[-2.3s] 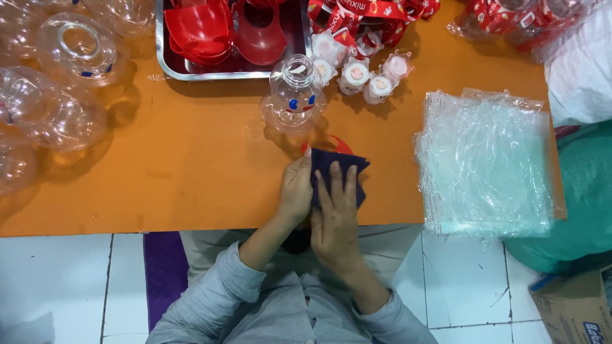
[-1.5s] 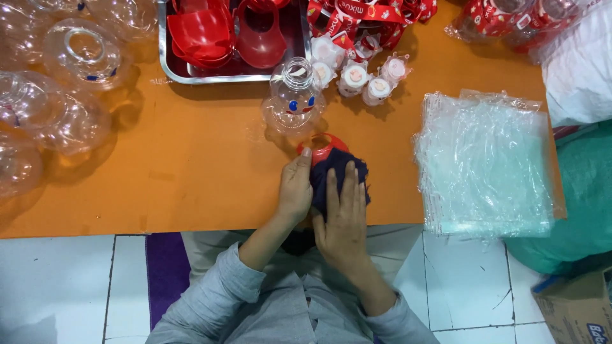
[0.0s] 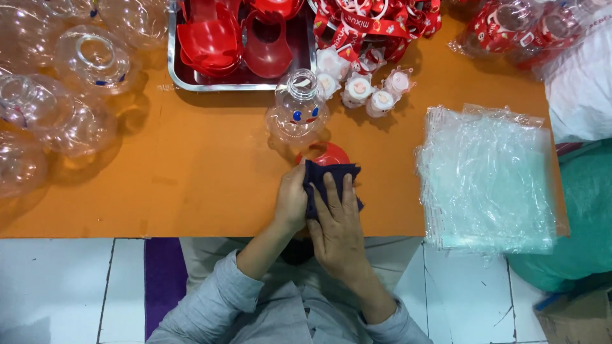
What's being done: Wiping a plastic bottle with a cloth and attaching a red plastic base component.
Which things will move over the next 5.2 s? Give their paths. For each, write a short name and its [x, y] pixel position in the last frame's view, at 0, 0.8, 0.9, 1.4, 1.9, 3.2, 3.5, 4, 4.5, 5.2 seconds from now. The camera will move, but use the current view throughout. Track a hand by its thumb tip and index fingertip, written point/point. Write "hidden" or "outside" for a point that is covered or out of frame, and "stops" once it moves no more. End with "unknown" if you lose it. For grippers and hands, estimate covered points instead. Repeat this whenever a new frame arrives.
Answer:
red plastic cape-shaped piece: [327, 157] [302, 162] [310, 169] [313, 165] [318, 174] [348, 205] [341, 199] [340, 193] [326, 164] [338, 165]
navy blue cloth: [331, 185] [332, 167] [337, 168] [335, 177] [338, 185] [431, 188] [360, 177] [358, 173] [344, 189] [343, 207]
left hand: [307, 153]/[321, 170] [302, 154]/[323, 164] [299, 156]/[317, 163] [307, 149]/[324, 164] [310, 162]/[320, 183] [332, 173]/[342, 199] [334, 173]/[343, 201] [332, 172]/[338, 205] [325, 166]/[331, 197] [323, 162]/[325, 189]
right hand: [310, 218]/[309, 187] [323, 188]/[335, 154] [324, 190]/[342, 155] [323, 208]/[333, 171] [345, 207]/[348, 175] [439, 207]/[437, 179] [361, 204]/[361, 172] [351, 195]/[360, 164] [324, 222]/[338, 185] [311, 242]/[335, 198]

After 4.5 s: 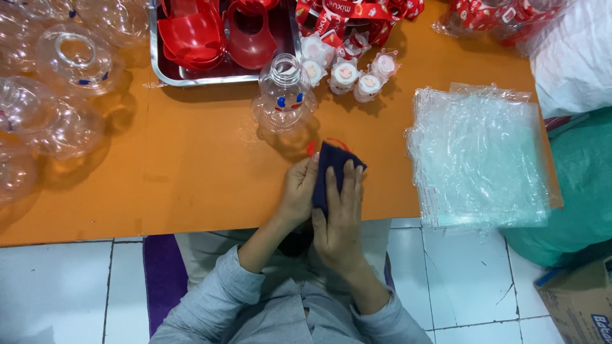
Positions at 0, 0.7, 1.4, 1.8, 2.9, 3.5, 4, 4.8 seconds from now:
red plastic cape-shaped piece: [316, 149] [328, 151] [331, 153] [328, 140] [328, 166] [317, 167] [307, 156] hidden
navy blue cloth: [335, 172] [334, 190] [326, 184] [324, 166] [347, 172] [313, 190] [298, 191] [299, 166]
left hand: [314, 151]/[323, 182] [314, 149]/[317, 175] [311, 150]/[320, 172] [304, 149]/[317, 162] [305, 152]/[317, 148] [310, 157]/[317, 148] [293, 149]/[319, 142] [292, 153]/[311, 148]
right hand: [317, 206]/[329, 169] [306, 227]/[326, 183] [293, 222]/[311, 180] [294, 203]/[309, 160] [360, 160]/[344, 185] [314, 181]/[303, 180] [303, 183]/[291, 173] [309, 145]/[307, 141]

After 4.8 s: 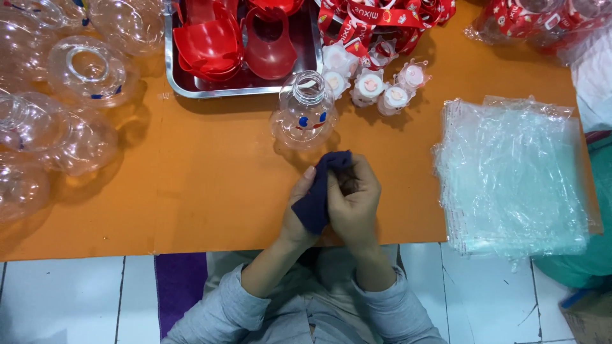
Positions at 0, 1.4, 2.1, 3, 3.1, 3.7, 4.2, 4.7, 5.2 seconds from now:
red plastic cape-shaped piece: hidden [311, 190] [316, 189] [325, 190] [326, 190] [320, 181] [319, 177] [318, 187] [314, 190]
navy blue cloth: [319, 191] [319, 190] [343, 188] [372, 180] [374, 173] [326, 188] [323, 198] [329, 197] [331, 191]
left hand: [310, 170]/[329, 165] [307, 169]/[330, 163] [301, 166]/[329, 158] [301, 159]/[338, 154] [303, 160]/[338, 157] [305, 157]/[341, 152] stops
right hand: [330, 168]/[329, 165] [321, 167]/[319, 165] [354, 173]/[348, 181] [381, 147]/[386, 165] [390, 142]/[391, 166] [318, 195]/[311, 180] [322, 202]/[308, 191] [325, 202]/[317, 187] [328, 199]/[319, 194]

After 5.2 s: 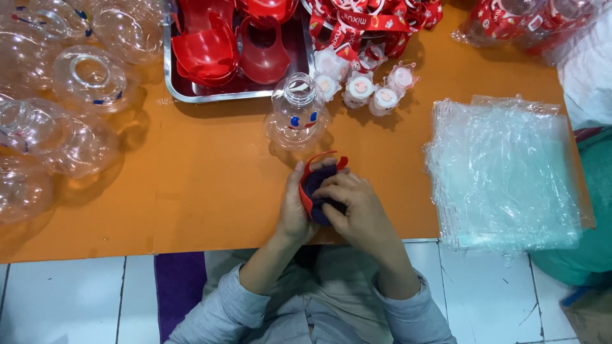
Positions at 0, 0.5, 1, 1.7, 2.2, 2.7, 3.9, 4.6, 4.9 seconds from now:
red plastic cape-shaped piece: [308, 193] [313, 201] [318, 195] [312, 200] [308, 195] [316, 199] [319, 199] [320, 173] [352, 181]
navy blue cloth: [323, 193] [326, 175] [336, 179] [325, 190] [322, 196] [330, 179] [336, 181] [334, 198] [384, 164]
left hand: [299, 161]/[335, 158] [302, 167]/[328, 160] [300, 165]/[328, 156] [304, 163]/[332, 154] [296, 163]/[333, 156] [304, 164]/[334, 158] [310, 166]/[338, 158] [299, 166]/[335, 152] [349, 186]/[352, 180]
right hand: [321, 201]/[312, 196] [324, 163]/[326, 167] [338, 180]/[332, 171] [319, 184]/[315, 181] [315, 195]/[305, 190] [332, 186]/[330, 178] [335, 188]/[333, 178] [324, 208]/[322, 187] [384, 162]/[381, 155]

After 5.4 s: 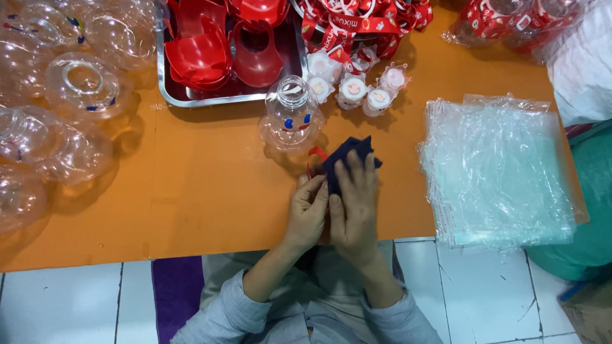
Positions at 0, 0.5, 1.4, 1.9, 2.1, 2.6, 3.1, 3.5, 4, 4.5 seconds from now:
red plastic cape-shaped piece: [318, 156] [317, 156] [314, 162] [323, 163] [337, 170] [343, 189] [331, 186] [314, 181] [332, 164] [323, 156]
navy blue cloth: [348, 162] [344, 173] [346, 162] [354, 163] [359, 168] [364, 177] [356, 169] [346, 175] [329, 194] [318, 187]
left hand: [330, 183]/[339, 177] [329, 183]/[341, 178] [328, 185]/[340, 181] [332, 186]/[341, 180] [339, 191]/[346, 191] [343, 198]/[343, 212] [327, 188]/[335, 190] [327, 192]/[336, 194] [313, 186]/[322, 187] [301, 184]/[306, 181]
right hand: [336, 193]/[337, 161] [316, 221]/[331, 173] [320, 205]/[336, 150] [333, 202]/[353, 157] [355, 184]/[365, 150] [378, 179]/[356, 174] [360, 195]/[361, 166] [332, 206]/[344, 170] [300, 246]/[325, 199] [284, 248]/[315, 192]

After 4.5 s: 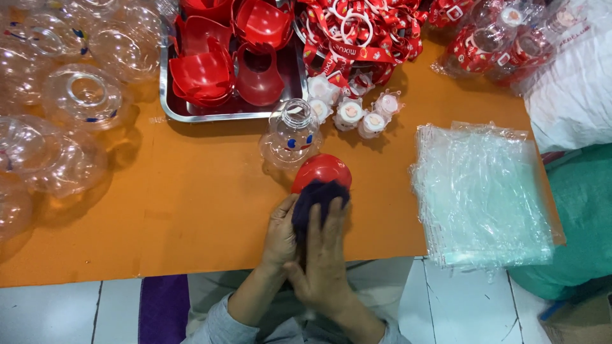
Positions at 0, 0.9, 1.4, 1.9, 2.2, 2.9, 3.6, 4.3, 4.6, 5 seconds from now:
red plastic cape-shaped piece: [322, 173] [308, 198] [312, 198] [334, 204] [318, 202] [359, 209] [345, 196] [332, 189] [327, 186] [319, 181]
navy blue cloth: [319, 204] [333, 176] [343, 187] [352, 193] [352, 201] [382, 203] [376, 192] [334, 196] stops
left hand: [300, 199]/[305, 197] [326, 206]/[330, 210] [334, 210]/[344, 214] [338, 218]/[346, 223] [333, 217]/[345, 206] [348, 221]/[348, 214] [340, 216]/[351, 196] [338, 236]/[353, 230] [336, 236]/[350, 228] [329, 217]/[348, 203]
right hand: [284, 264]/[317, 208] [328, 205]/[329, 172] [342, 219]/[338, 187] [366, 199]/[363, 171] [330, 245]/[353, 203] [404, 193]/[378, 208] [383, 203]/[372, 192] [327, 224]/[316, 191] [338, 209]/[333, 172] [336, 219]/[354, 181]

